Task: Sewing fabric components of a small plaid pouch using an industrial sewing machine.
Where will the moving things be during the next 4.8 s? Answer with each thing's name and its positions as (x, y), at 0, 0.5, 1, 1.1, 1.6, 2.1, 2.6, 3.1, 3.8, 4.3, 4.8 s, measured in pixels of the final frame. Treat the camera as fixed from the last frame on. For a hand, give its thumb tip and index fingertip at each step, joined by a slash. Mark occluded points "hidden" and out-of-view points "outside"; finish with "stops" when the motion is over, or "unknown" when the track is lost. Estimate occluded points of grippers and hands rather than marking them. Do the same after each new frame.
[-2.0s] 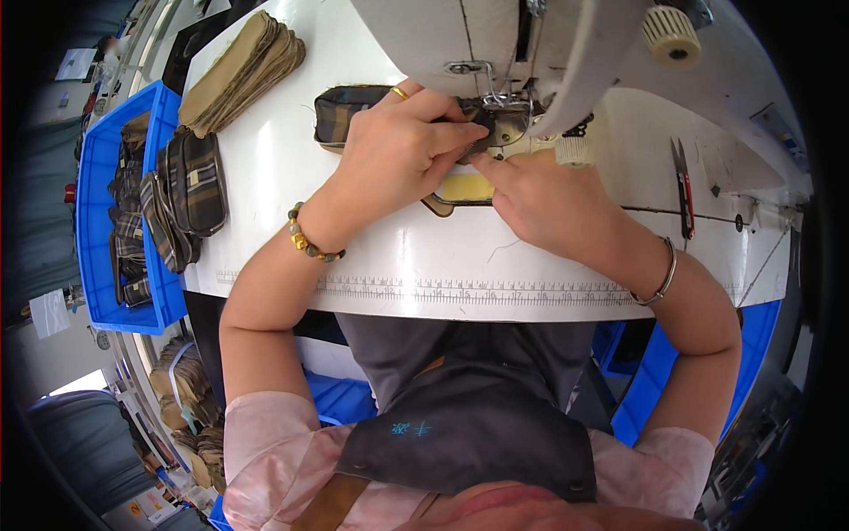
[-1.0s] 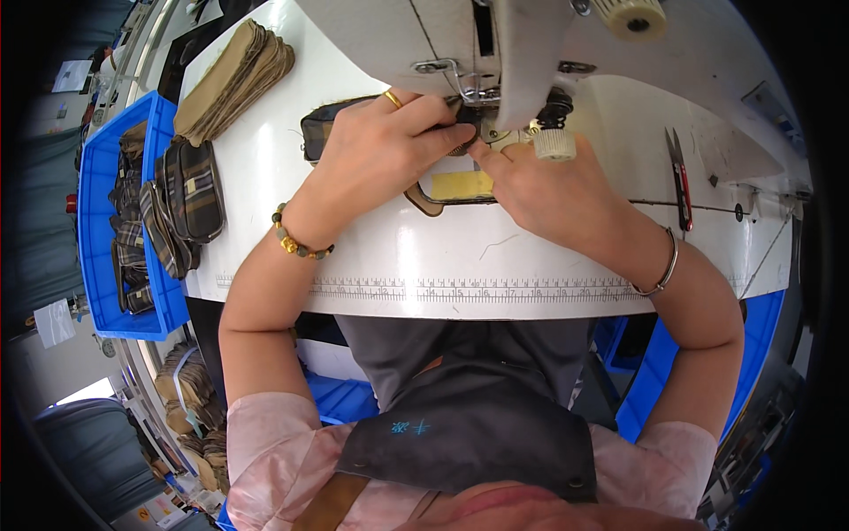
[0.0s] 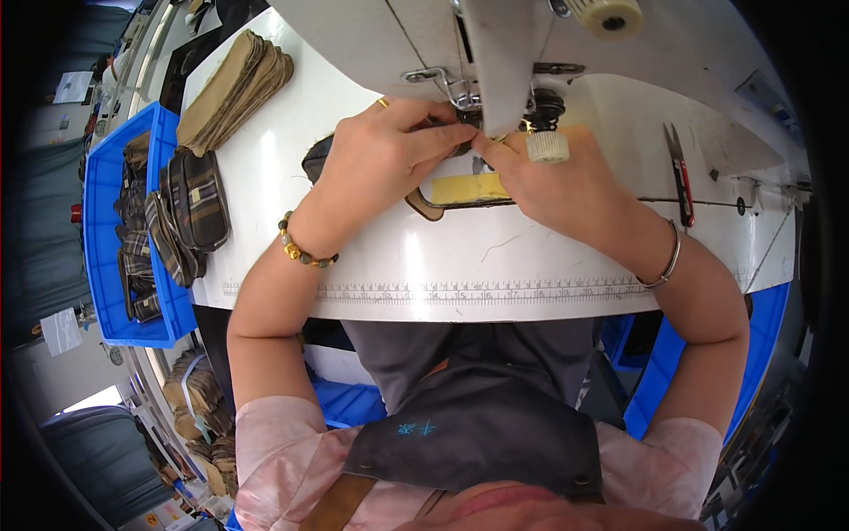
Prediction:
plaid zippered pouch with tan lining: (385, 141) (390, 146) (393, 149) (391, 146) (398, 157) (419, 164) (423, 187) (424, 198) (421, 196) (433, 199) (433, 196)
left hand: (445, 142)/(462, 128) (436, 141)/(462, 127) (429, 151)/(462, 136) (432, 152)/(461, 138) (445, 157)/(465, 138) (439, 155)/(459, 128) (439, 154)/(460, 124) (437, 158)/(456, 133) (442, 156)/(459, 128) (455, 157)/(467, 123) (433, 154)/(431, 129)

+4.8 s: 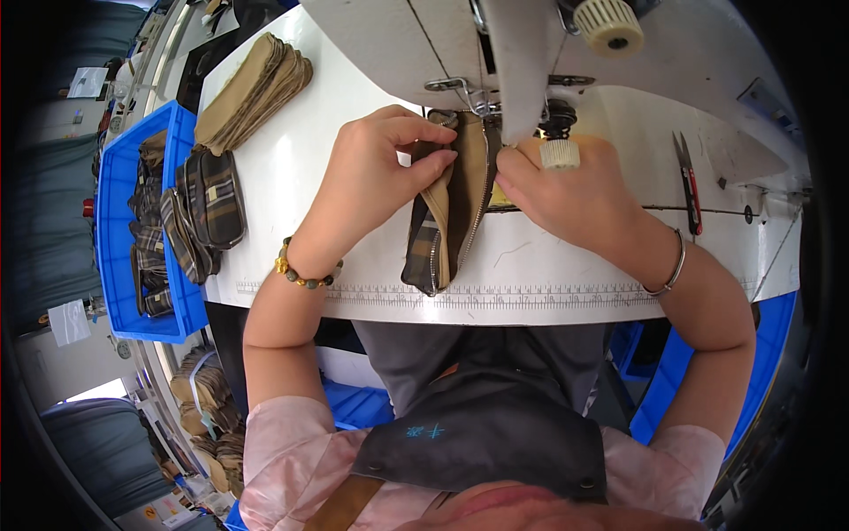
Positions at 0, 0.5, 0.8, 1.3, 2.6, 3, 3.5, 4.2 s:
plaid zippered pouch with tan lining: (448, 202) (445, 199) (451, 201) (449, 204) (460, 208) (457, 189) (461, 187) (460, 168)
left hand: (449, 160)/(448, 136) (443, 161)/(408, 177) (468, 162)/(486, 142) (461, 165)/(481, 147) (471, 170)/(479, 163) (465, 223)/(473, 205) (467, 224)/(491, 207) (467, 199)/(490, 178)
right hand: (521, 176)/(517, 171) (510, 183)/(510, 178) (507, 172)/(518, 172) (498, 230)/(492, 199) (509, 233)/(510, 214) (508, 269)/(506, 249) (516, 274)/(507, 249) (515, 254)/(512, 227)

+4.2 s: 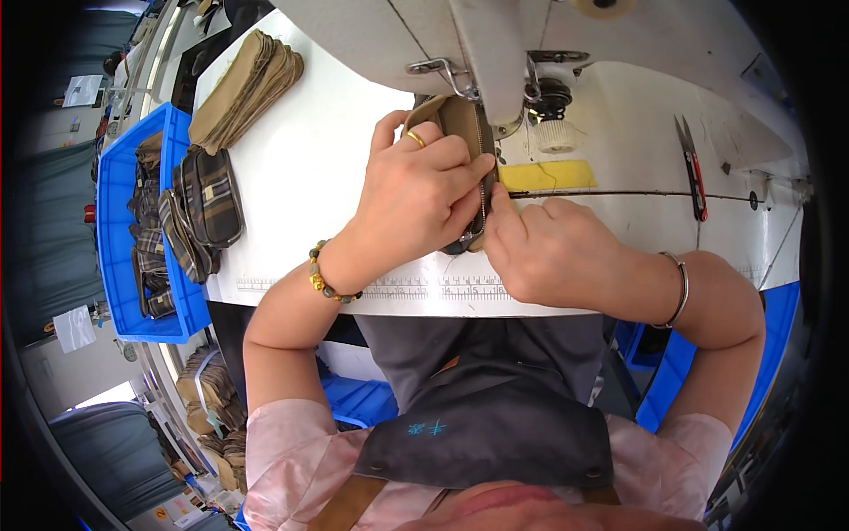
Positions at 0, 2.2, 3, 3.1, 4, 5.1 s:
plaid zippered pouch with tan lining: (456, 157) (459, 138) (464, 129) (465, 129) (470, 129) (455, 116)
left hand: (464, 187)/(487, 165) (466, 187)/(490, 177) (459, 153)/(478, 141) (461, 152)/(479, 138) (459, 155)/(482, 144) (451, 129)/(476, 118)
right hand: (515, 243)/(511, 215) (512, 245)/(512, 223) (507, 198)/(495, 173) (508, 201)/(497, 176) (508, 208)/(502, 188) (510, 140)/(508, 138)

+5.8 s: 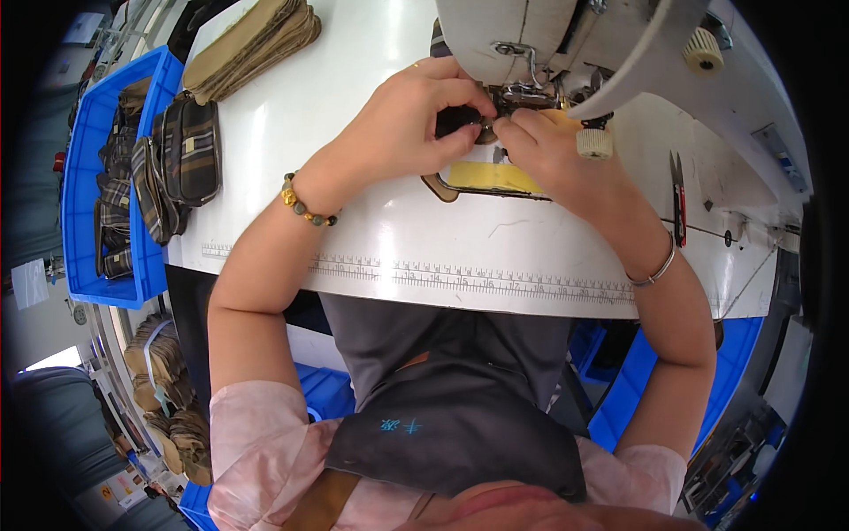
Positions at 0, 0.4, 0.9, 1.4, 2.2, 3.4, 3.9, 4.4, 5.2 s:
plaid zippered pouch with tan lining: (458, 104) (464, 91) (469, 90) (469, 83) (469, 80) (476, 101) (477, 100) (478, 100) (432, 80)
left hand: (466, 133)/(485, 116) (449, 130)/(478, 114) (452, 133)/(488, 110) (446, 111)/(475, 101) (464, 124)/(482, 125) (451, 143)/(490, 131) (456, 143)/(488, 131) (457, 132)/(491, 119) (460, 140)/(476, 132)
right hand: (526, 142)/(512, 129) (522, 135)/(521, 128) (521, 132)/(518, 128) (523, 126)/(517, 118) (518, 144)/(516, 143) (518, 168)/(505, 149) (526, 177)/(502, 145) (522, 163)/(516, 152) (526, 155)/(535, 159)

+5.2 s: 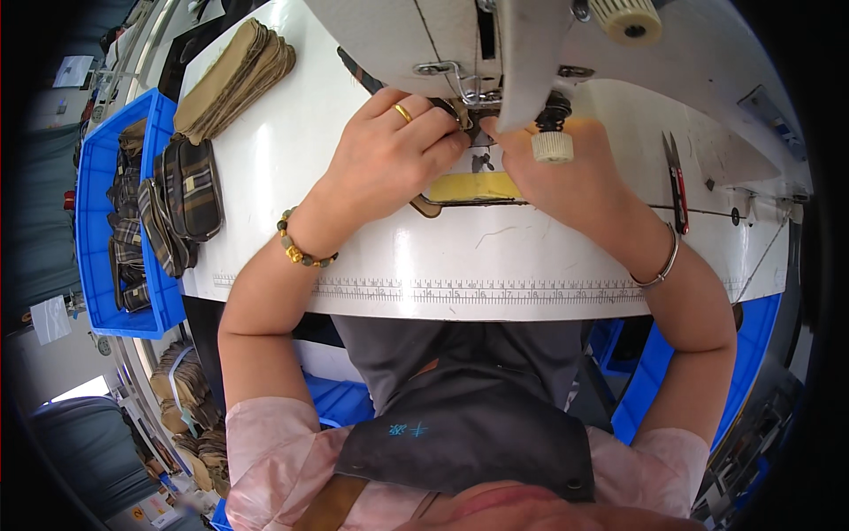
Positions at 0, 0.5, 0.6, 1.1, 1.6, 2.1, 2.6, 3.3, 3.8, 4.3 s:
plaid zippered pouch with tan lining: (405, 96) (396, 93) (397, 91) (393, 93) (389, 98) (385, 100) (384, 102) (378, 113) (380, 120) (382, 123)
right hand: (510, 157)/(520, 160) (505, 164)/(506, 162) (499, 163)/(501, 161) (502, 167)/(499, 162) (509, 164)/(511, 165) (510, 163)/(513, 163) (504, 170)/(500, 168) (506, 164)/(503, 164) (520, 146)/(534, 149) (510, 164)/(516, 166)

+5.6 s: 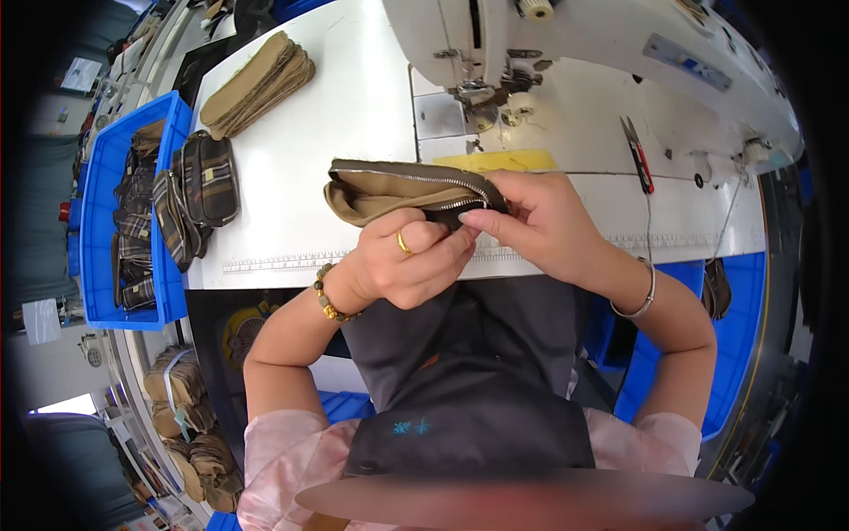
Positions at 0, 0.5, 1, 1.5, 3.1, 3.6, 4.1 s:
plaid zippered pouch with tan lining: (414, 194) (762, 277) hidden hidden hidden hidden hidden
tan oval fabric piece: (247, 77) (247, 77) (248, 73) (333, 119) (382, 141) stops
plaid zippered pouch with gold label: (211, 179) (211, 179) (211, 179) (211, 179) (345, 227) (418, 248) (437, 244)
left hand: (445, 250)/(461, 239) (361, 187)/(366, 166) (268, 75)/(264, 72) (338, 140)/(331, 133) (327, 234)/(377, 184) (407, 204)/(418, 236) (421, 197)/(424, 222)
right hand: (468, 219)/(467, 206) (758, 349)/(761, 336) (731, 320)/(747, 318) (550, 217)/(541, 193) (461, 201)/(463, 201) (460, 230)/(465, 234) (454, 223)/(475, 231)

